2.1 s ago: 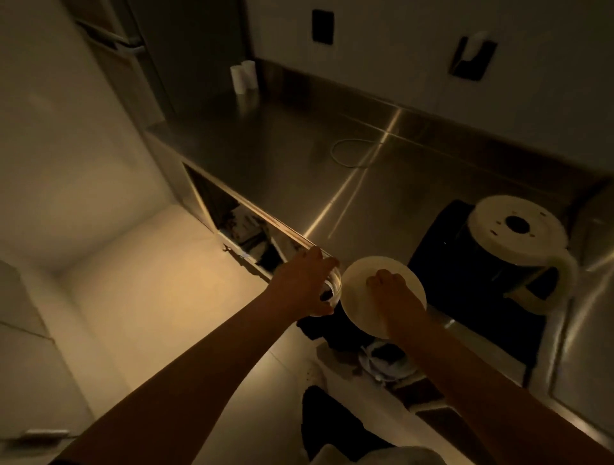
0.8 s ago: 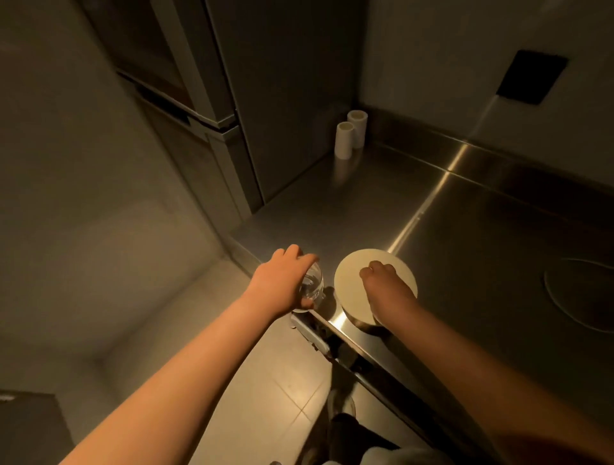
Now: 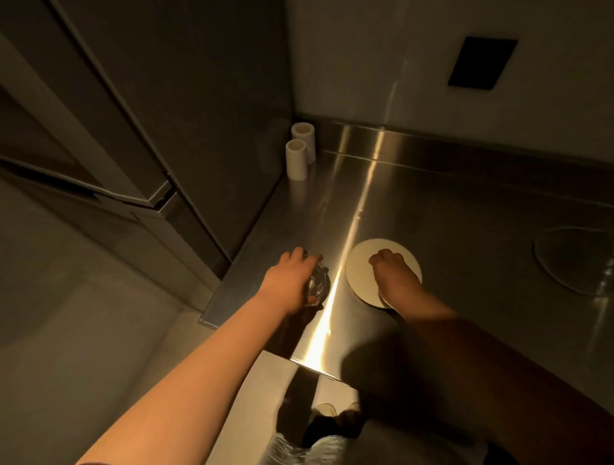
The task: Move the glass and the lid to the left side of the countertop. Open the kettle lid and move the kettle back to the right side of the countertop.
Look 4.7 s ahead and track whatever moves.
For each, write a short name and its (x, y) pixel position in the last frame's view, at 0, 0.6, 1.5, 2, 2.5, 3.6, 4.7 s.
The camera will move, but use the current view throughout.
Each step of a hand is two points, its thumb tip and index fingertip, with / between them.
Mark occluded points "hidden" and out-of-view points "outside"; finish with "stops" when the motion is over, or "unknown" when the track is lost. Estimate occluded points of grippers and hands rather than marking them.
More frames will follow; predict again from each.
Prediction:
short clear drinking glass: (315, 283) (312, 277) (296, 272) stops
left hand: (316, 299)/(320, 250) (312, 290)/(320, 243) (423, 377)/(433, 341) (561, 432)/(552, 384) outside outside outside
right hand: (386, 279)/(373, 259) (379, 286)/(370, 262) (466, 366)/(468, 339) (609, 448)/(605, 405) outside outside outside

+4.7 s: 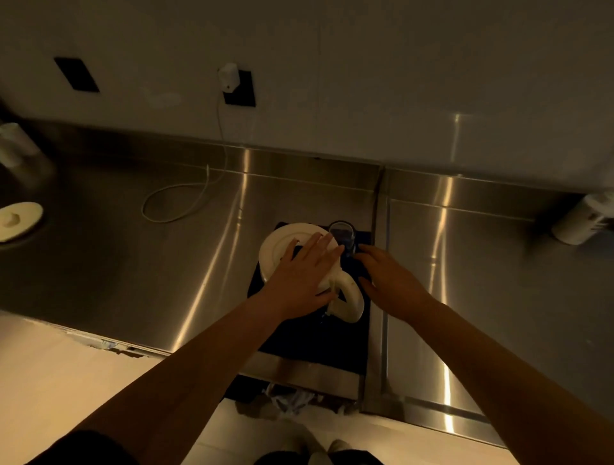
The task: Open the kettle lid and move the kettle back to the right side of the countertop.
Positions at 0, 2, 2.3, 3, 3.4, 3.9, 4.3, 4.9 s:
glass kettle with cream handle: (299, 268) (302, 286) (305, 285) (320, 276) (316, 274) (290, 271) stops
left hand: (337, 288)/(340, 243) (299, 279)/(320, 244) (304, 276)/(323, 243) (314, 258)/(329, 225) (283, 263)/(295, 232) (245, 295)/(258, 250) (248, 302)/(266, 250) (246, 298)/(268, 246)
right hand: (358, 276)/(353, 250) (337, 290)/(325, 257) (327, 290)/(325, 253) (332, 266)/(329, 234) (303, 280)/(308, 240) (278, 298)/(267, 264) (281, 290)/(275, 263) (327, 244)/(327, 218)

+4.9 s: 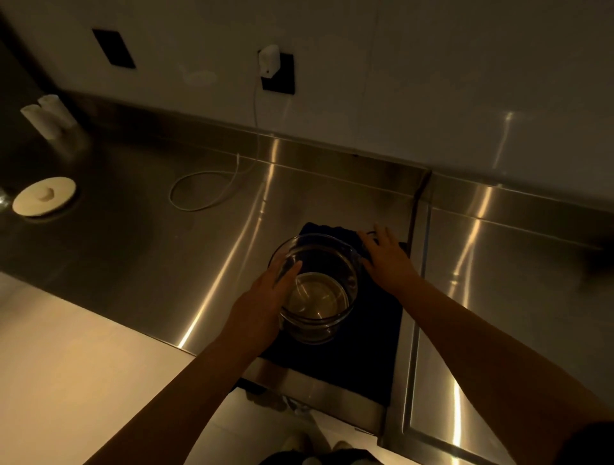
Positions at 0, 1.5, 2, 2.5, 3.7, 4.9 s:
glass kettle with cream handle: (314, 286) (404, 316) (399, 311) stops
small clear tapered glass cup: (374, 244) (464, 350) (453, 356) (453, 359) (462, 356) (452, 364)
left hand: (268, 310)/(297, 260) (365, 333)/(385, 322) (355, 327)/(374, 311) (355, 330)/(377, 310) (354, 329)/(379, 305) (349, 331)/(378, 300)
right hand: (359, 256)/(362, 227) (455, 351)/(458, 316) (449, 354)/(451, 319) (441, 364)/(444, 317) (444, 385)/(465, 327) (440, 360)/(453, 336)

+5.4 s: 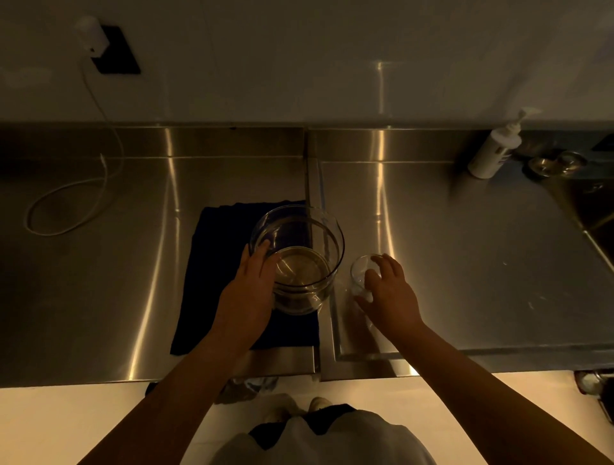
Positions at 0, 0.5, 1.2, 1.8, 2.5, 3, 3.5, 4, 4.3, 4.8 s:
glass kettle with cream handle: (298, 257) (298, 258) (303, 256) (228, 255) outside outside outside outside outside outside
small clear tapered glass cup: (365, 278) (368, 281) (364, 270) (284, 264) outside outside outside outside outside outside
left hand: (262, 289)/(277, 254) (264, 294)/(280, 255) (272, 284)/(285, 270) (175, 304)/(195, 280) outside outside outside outside outside outside
right hand: (355, 298)/(364, 281) (358, 296)/(360, 256) (351, 289)/(351, 244) (271, 280)/(260, 229) outside outside outside outside outside outside

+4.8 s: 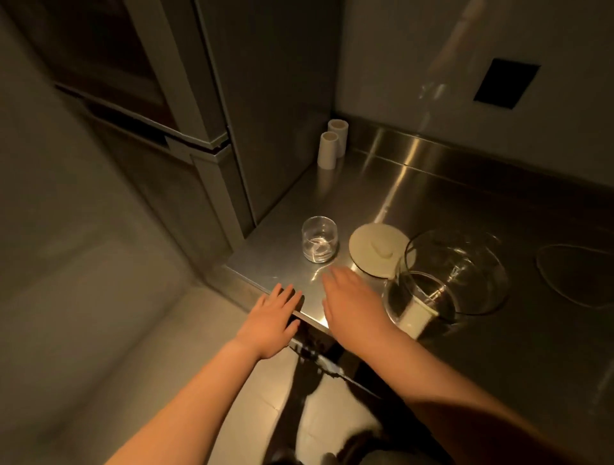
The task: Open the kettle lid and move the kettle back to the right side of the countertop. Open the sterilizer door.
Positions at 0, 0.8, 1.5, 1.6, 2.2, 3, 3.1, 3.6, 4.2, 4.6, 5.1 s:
metal-framed glass sterilizer door: (168, 201) (168, 201) (168, 201) (168, 201) (158, 202) (145, 216) (139, 220) (109, 219) (84, 227) (68, 245) (47, 290)
left hand: (299, 317)/(300, 286) (247, 269)/(263, 255) (125, 159)/(140, 138) (117, 152)/(130, 127) (112, 156)/(120, 121) (91, 180)/(89, 138) (85, 178)/(85, 139) (45, 155)/(46, 118) (8, 151)/(34, 140) outside/(19, 171) outside
right hand: (327, 297)/(324, 265) (262, 270)/(275, 250) (122, 169)/(133, 139) (118, 162)/(126, 127) (128, 167)/(133, 128) (121, 185)/(116, 145) (115, 184)/(114, 148) (77, 161)/(85, 130) (57, 158)/(77, 147) (38, 179)/(65, 165) (35, 208)/(56, 183)

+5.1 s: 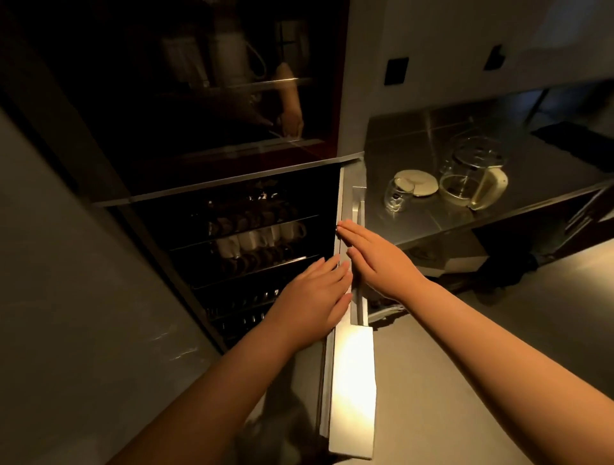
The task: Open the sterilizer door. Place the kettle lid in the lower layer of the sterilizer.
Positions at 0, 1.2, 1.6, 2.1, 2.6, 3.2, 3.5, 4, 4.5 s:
metal-framed glass sterilizer door: (350, 336) (391, 305) (394, 287) (380, 243) (372, 200) hidden hidden hidden hidden
left hand: (353, 289)/(355, 260) (377, 205)/(388, 184) (385, 198)/(399, 183) (397, 187)/(411, 188) (427, 175)/(431, 167) (428, 180)/(431, 172) (417, 189)/(426, 178) stops
right hand: (348, 247)/(338, 222) (377, 211)/(385, 187) (383, 200)/(384, 184) (385, 204)/(385, 178) (440, 179)/(447, 164) (477, 174)/(493, 153) (478, 182)/(492, 155) (474, 194)/(494, 149) (474, 197)/(489, 156)

